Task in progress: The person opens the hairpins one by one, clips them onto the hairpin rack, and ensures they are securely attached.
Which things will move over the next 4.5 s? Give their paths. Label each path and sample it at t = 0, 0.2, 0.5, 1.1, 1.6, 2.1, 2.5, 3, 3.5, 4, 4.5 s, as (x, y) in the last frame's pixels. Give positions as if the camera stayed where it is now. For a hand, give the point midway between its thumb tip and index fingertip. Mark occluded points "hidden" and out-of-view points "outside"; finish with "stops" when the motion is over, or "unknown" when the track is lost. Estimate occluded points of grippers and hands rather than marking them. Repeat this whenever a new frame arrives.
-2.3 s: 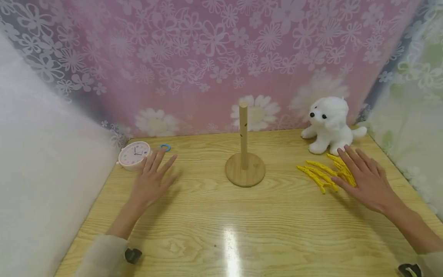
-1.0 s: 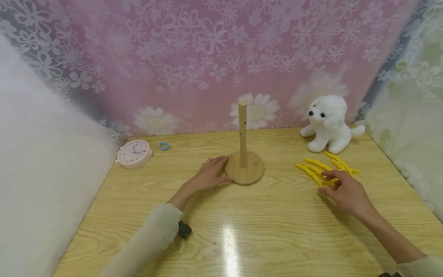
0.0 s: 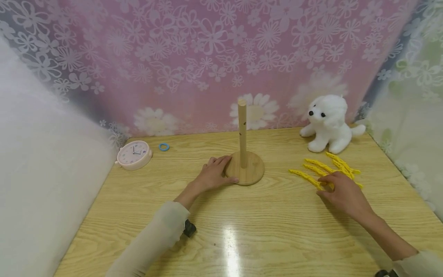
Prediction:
yellow hairpin: (309, 178) (307, 180) (307, 179) (305, 177) (302, 169) (293, 163) (283, 159) (265, 159) (255, 159) (250, 161) (249, 161)
right hand: (321, 187) (320, 188) (320, 180) (318, 180) (317, 172) (307, 164) (296, 160) (279, 158) (267, 159) (262, 160) (262, 160)

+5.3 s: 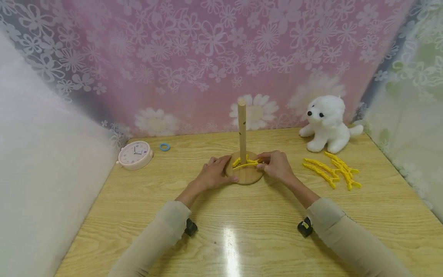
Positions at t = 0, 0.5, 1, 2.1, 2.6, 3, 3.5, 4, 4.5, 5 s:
right hand: (261, 161) (260, 163) (262, 163) (299, 165) (320, 172) (331, 182) (329, 186) (326, 182) (330, 172) (329, 171)

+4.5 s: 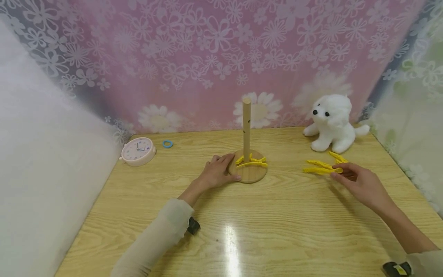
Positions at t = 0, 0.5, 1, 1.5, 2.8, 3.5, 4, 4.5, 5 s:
yellow hairpin: (323, 171) (318, 169) (311, 163) (295, 157) (253, 156) stops
right hand: (335, 172) (334, 171) (329, 163) (311, 156) (267, 153) (265, 154) (263, 156) (263, 155) (269, 155)

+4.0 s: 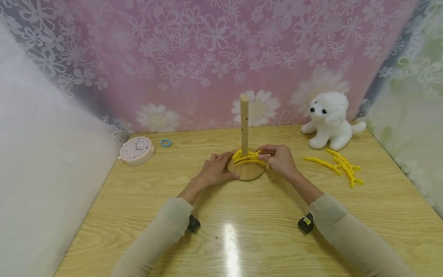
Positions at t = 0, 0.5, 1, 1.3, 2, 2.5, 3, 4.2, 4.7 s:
yellow hairpin: (323, 162) (323, 162) (323, 162) (323, 162) (323, 162) (323, 162) (322, 165) (320, 158) (319, 155)
right hand: (262, 153) (261, 153) (267, 153) (275, 154) (319, 159) (339, 163) (334, 170) (335, 159) (335, 157)

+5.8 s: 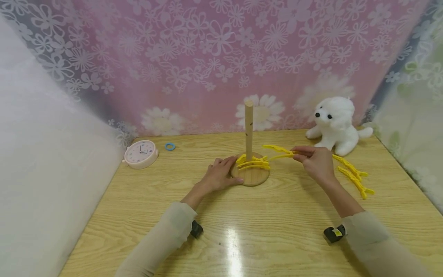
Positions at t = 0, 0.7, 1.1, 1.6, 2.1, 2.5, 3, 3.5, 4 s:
yellow hairpin: (282, 152) (262, 153) (254, 153) (253, 155) stops
right hand: (296, 152) (276, 149) (268, 151) (267, 153) (266, 154) (266, 153) (267, 154) (278, 154) (301, 159)

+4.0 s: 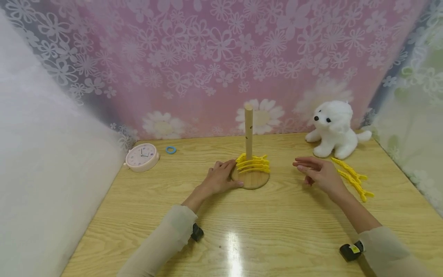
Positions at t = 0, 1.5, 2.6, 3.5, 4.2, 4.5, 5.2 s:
yellow hairpin: (356, 184) (353, 185) (345, 185) (332, 172) (314, 166) (303, 161) (277, 154)
right hand: (301, 162) (363, 195) (360, 185) (347, 173) (328, 166) (317, 161) (291, 154)

